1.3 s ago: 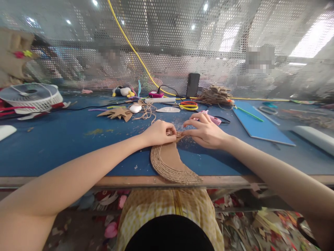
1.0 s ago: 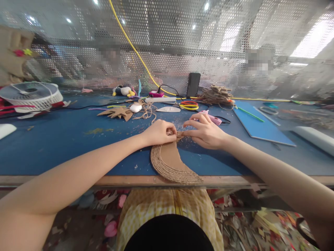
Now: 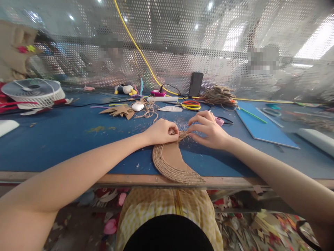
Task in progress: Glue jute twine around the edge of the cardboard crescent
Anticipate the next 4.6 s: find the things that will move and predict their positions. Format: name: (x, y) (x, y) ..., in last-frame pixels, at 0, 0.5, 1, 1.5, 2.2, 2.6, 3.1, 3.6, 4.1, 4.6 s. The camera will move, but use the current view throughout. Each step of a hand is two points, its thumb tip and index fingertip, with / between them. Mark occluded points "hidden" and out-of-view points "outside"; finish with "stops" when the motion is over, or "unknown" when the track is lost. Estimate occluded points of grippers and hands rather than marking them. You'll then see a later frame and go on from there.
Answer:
jute twine strand: (181, 133) (181, 134) (181, 133) (181, 133) (181, 133) (180, 133) (180, 133) (178, 131) (178, 127) (178, 123)
left hand: (177, 136)/(177, 137) (176, 137)/(177, 138) (176, 136)/(176, 137) (176, 136)/(176, 137) (176, 136)/(177, 137) (176, 136)/(177, 137) (176, 136)/(177, 136) (182, 140)/(179, 130) (178, 136)/(179, 123) (178, 132)/(180, 117)
right hand: (191, 134)/(188, 134) (194, 132)/(197, 133) (194, 132)/(193, 134) (186, 135)/(182, 135) (191, 129)/(190, 132) (193, 128)/(194, 130) (196, 130)/(194, 132) (201, 120)/(201, 128) (199, 123)/(196, 124) (186, 135)/(182, 136)

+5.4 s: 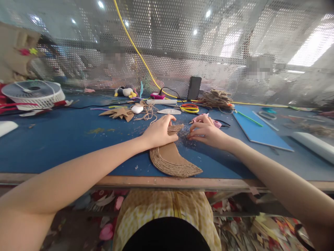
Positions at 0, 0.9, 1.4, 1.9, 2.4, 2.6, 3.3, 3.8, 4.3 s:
right hand: (190, 140)/(188, 139) (191, 135)/(190, 135) (190, 138)/(189, 138) (194, 144)/(192, 145) (196, 142)/(194, 144) (196, 145)/(196, 147) (197, 126)/(198, 129) (190, 135)/(192, 137) (205, 122)/(202, 123)

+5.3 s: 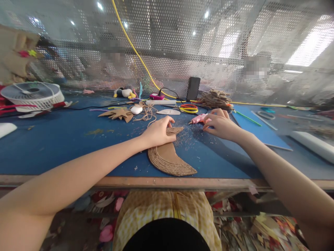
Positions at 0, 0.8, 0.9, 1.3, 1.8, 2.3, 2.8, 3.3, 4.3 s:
right hand: (203, 130)/(204, 131) (207, 133)/(208, 135) (211, 137)/(212, 138) (211, 142)/(212, 144) (201, 130)/(199, 131) (200, 129)/(201, 131) (205, 121)/(201, 125) (187, 104)/(188, 109) (177, 106)/(172, 104)

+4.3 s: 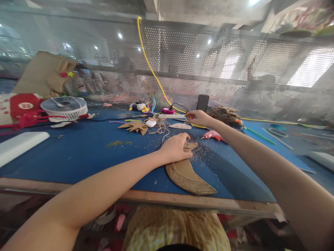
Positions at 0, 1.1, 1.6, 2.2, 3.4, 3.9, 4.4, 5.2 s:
cardboard crescent with twine edging: (183, 172) (181, 173) (180, 172) (180, 171) (190, 172) stops
pink hot glue gun: (212, 135) (216, 132) (218, 124) (220, 124) (212, 134) stops
left hand: (191, 152)/(190, 141) (192, 155)/(190, 142) (192, 155)/(191, 142) (184, 149)/(186, 146) (190, 148)/(190, 149) stops
right hand: (190, 121)/(185, 118) (216, 136)/(220, 137) (225, 128)/(220, 121) (218, 131)/(222, 129) (213, 137)/(214, 136) (213, 137)/(213, 135) (214, 136)/(214, 135) (217, 135)/(214, 133)

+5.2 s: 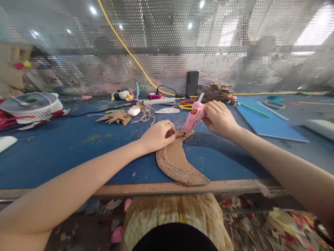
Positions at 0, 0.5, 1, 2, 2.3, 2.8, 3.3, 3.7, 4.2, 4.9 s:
pink hot glue gun: (195, 115) (196, 116) (207, 112) (215, 116) stops
jute twine strand: (175, 133) (176, 133) (176, 134) (181, 136) stops
left hand: (175, 135)/(174, 136) (174, 135)/(174, 137) (174, 136)/(174, 137) (175, 138)/(177, 138) (176, 139)/(182, 138) (176, 139)/(180, 140) stops
right hand: (202, 116)/(199, 114) (205, 116)/(197, 110) (209, 118)/(212, 109) (194, 138)/(189, 141) (194, 136)/(188, 139) (194, 138)/(187, 141) (193, 137)/(187, 141) stops

